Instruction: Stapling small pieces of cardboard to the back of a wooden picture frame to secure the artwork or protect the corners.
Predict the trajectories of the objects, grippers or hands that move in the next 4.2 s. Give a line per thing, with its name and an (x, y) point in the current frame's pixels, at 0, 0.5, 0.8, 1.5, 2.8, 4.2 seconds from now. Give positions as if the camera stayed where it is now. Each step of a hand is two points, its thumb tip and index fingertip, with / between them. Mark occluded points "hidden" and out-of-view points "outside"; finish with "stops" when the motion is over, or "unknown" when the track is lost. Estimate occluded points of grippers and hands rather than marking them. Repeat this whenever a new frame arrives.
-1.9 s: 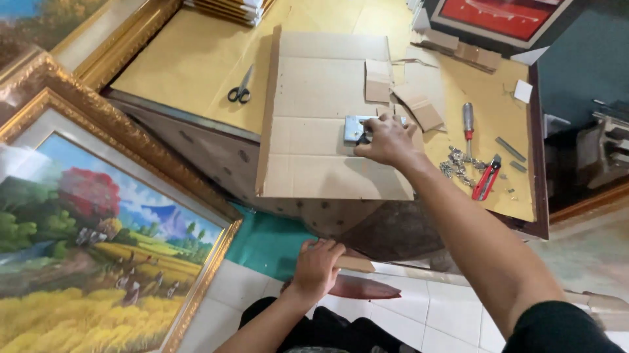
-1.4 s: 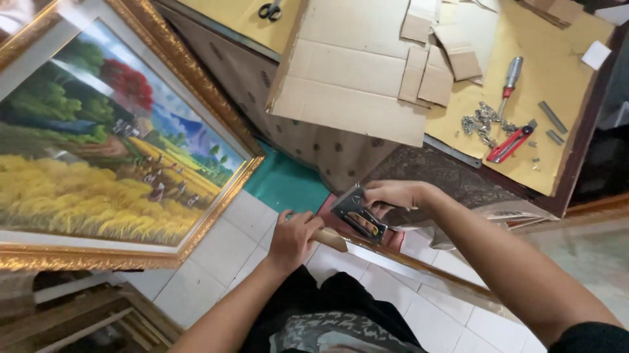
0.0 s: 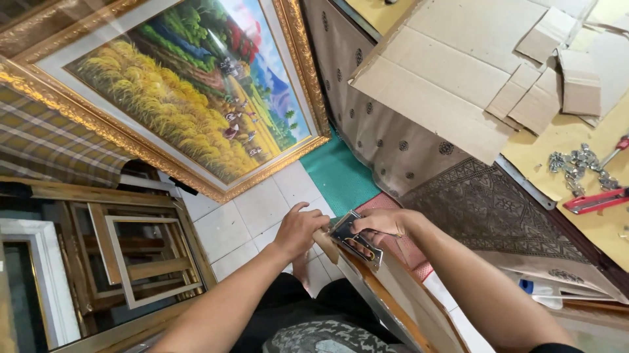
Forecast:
metal staple gun: (355, 240) (363, 234) (408, 181) (491, 108) stops
framed yellow flower picture: (393, 299) (392, 292) (397, 283) (421, 247) (434, 278) (448, 307)
folded cardboard corner piece: (326, 244) (328, 242) (346, 228) (372, 199) (352, 184) (347, 193)
left hand: (314, 232)/(323, 231) (316, 226)/(324, 230) (339, 211)/(344, 213) (359, 193)/(367, 185) (363, 178)/(366, 177) (354, 199)/(358, 181)
right hand: (348, 233)/(349, 238) (356, 232)/(363, 242) (408, 196)/(413, 185) (434, 115)/(445, 99) (342, 174)/(352, 175) (353, 166)/(358, 186)

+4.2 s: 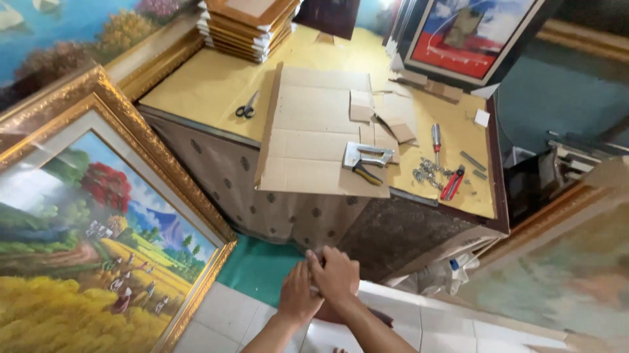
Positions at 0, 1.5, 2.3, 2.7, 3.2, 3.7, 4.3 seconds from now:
metal staple gun: (366, 159) (337, 324) (331, 315) (329, 318) (326, 254) (349, 146) (359, 153)
framed yellow flower picture: (452, 316) (396, 340) (391, 341) (389, 341) (391, 326) (413, 283) (422, 267)
folded cardboard corner piece: (316, 279) (322, 349) outside (317, 352) (327, 322) (337, 263) (341, 231)
left hand: (324, 281)/(317, 263) (315, 345)/(309, 329) (311, 352)/(296, 340) (308, 350)/(282, 344) (317, 320)/(311, 308) (329, 257)/(319, 250) (332, 226)/(326, 222)
right hand: (310, 253)/(323, 267) (322, 311)/(334, 314) (315, 293)/(317, 309) (303, 306)/(342, 315) (343, 252)/(348, 259) (351, 165)/(356, 147) (367, 255)/(378, 227)

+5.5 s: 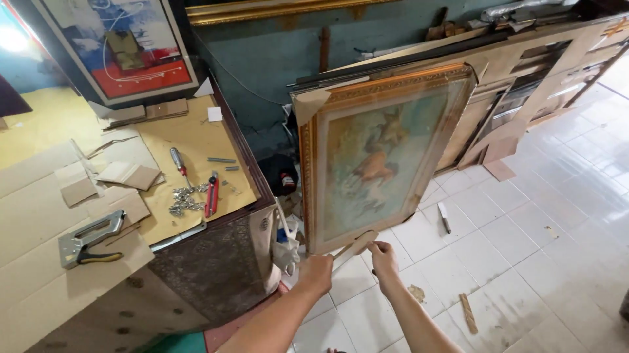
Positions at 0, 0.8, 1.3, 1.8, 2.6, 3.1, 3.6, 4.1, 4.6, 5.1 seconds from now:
framed yellow flower picture: (346, 257) (315, 275) (281, 288) (249, 315) (247, 301) (233, 288) (136, 346) (143, 336) (136, 324) (136, 331)
creased brown cardboard strip: (130, 175) (130, 175) (130, 175) (130, 175) (130, 175) (130, 175) (130, 175) (130, 175) (130, 175) (173, 191)
left hand: (319, 277)/(327, 269) (229, 299)/(220, 276) (256, 231)/(258, 228) (210, 288)/(182, 276) (184, 252)/(185, 227) (191, 295)/(181, 250) outside/(36, 335) (126, 338)/(117, 315) (157, 314)/(152, 301) (160, 308)/(155, 303)
right hand: (372, 242)/(371, 245) (301, 233)/(304, 226) (266, 231)/(282, 233) (318, 242)/(320, 226) (181, 295)/(196, 257) outside/(102, 336) (119, 312)/(101, 284) (151, 286)/(161, 283) (94, 223)/(127, 204) (156, 187)/(167, 190)

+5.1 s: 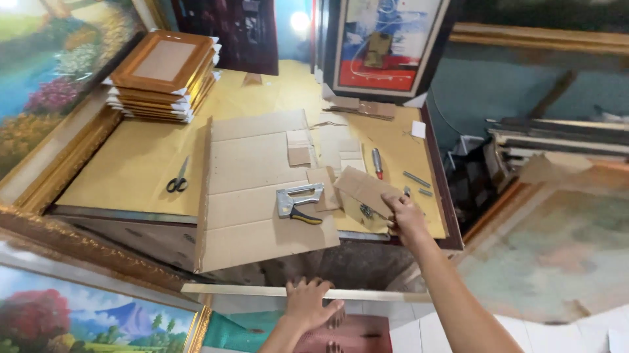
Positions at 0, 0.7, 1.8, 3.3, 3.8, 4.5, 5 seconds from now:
metal staple gun: (298, 201) (298, 201) (298, 201) (297, 201) (358, 205) (471, 337) outside
framed yellow flower picture: (314, 306) (319, 321) (364, 327) (314, 298) (317, 307) outside outside
creased brown cardboard strip: (366, 191) (450, 288) (423, 292) hidden (435, 297) outside outside
left hand: (342, 300)/(332, 289) (461, 337)/(441, 294) (452, 305)/(433, 292) (424, 274)/(418, 266) (445, 302)/(437, 288) outside/(472, 345) outside
right hand: (384, 195)/(390, 201) (479, 318)/(483, 317) (451, 324)/(469, 300) (307, 229)/(300, 196) (385, 229)/(369, 208) (484, 320)/(478, 329) outside

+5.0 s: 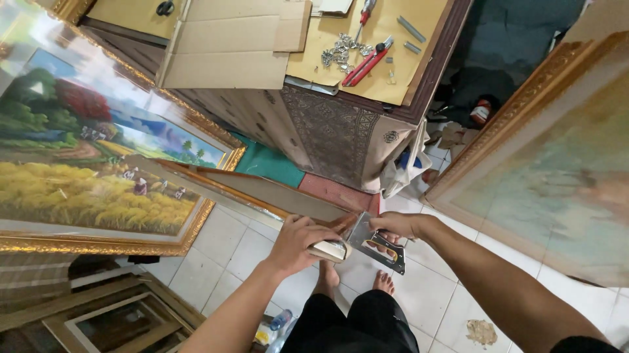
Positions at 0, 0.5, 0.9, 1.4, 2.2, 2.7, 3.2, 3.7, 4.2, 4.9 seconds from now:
metal staple gun: (375, 243) (367, 236) (372, 248) (373, 208) (383, 161) (385, 149) (381, 160) (382, 197) (367, 228) (355, 225)
framed yellow flower picture: (246, 198) (246, 204) (245, 201) (244, 188) (221, 138) (239, 133) (220, 145) (241, 173) (237, 197) (235, 197)
creased brown cardboard strip: (329, 250) (327, 262) (327, 261) (332, 235) (356, 167) (366, 152) (359, 163) (353, 214) (340, 246) (338, 246)
left hand: (330, 258)/(338, 240) (331, 270)/(334, 251) (329, 265)/(332, 249) (335, 241)/(339, 224) (356, 154)/(337, 162) (364, 134)/(358, 137) (349, 196)/(354, 156) (348, 237)/(345, 203) (337, 266)/(334, 236) (330, 257)/(326, 239)
right hand: (366, 229)/(374, 242) (374, 233)/(372, 229) (359, 232)/(370, 242) (374, 235)/(372, 214) (367, 168)/(374, 176) (364, 148)/(376, 156) (360, 159)/(372, 168) (392, 202)/(385, 197) (354, 219)/(367, 230) (346, 211)/(355, 220)

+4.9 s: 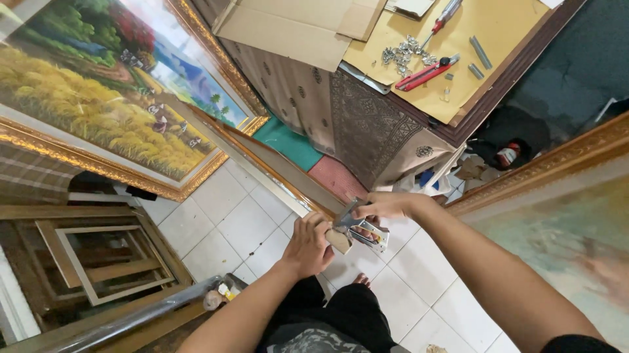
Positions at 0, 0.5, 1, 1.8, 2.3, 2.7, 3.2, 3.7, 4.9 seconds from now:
metal staple gun: (361, 226) (360, 217) (389, 167) (317, 29) (313, 18) stops
framed yellow flower picture: (255, 165) (253, 166) (265, 140) (268, 101) (291, 96) (292, 94) (249, 98) (211, 99) (201, 91)
creased brown cardboard strip: (338, 240) (338, 240) (368, 184) stops
creased pale cardboard strip: (413, 7) (413, 7) (413, 7) (413, 7) (413, 7) outside (257, 23) (222, 84) (222, 81)
left hand: (328, 249)/(331, 230) (323, 254)/(331, 231) (320, 190)/(313, 154) (281, 132)/(297, 99) (263, 98)/(281, 75) (232, 68)/(242, 47) (202, 58)/(205, 51) (167, 59)/(183, 52) (181, 64)/(190, 55)
right hand: (359, 211)/(363, 221) (351, 215)/(363, 225) (386, 186)/(394, 157) (285, 36)/(302, 11) outside outside outside (186, 57)/(195, 50) (167, 73)/(162, 65)

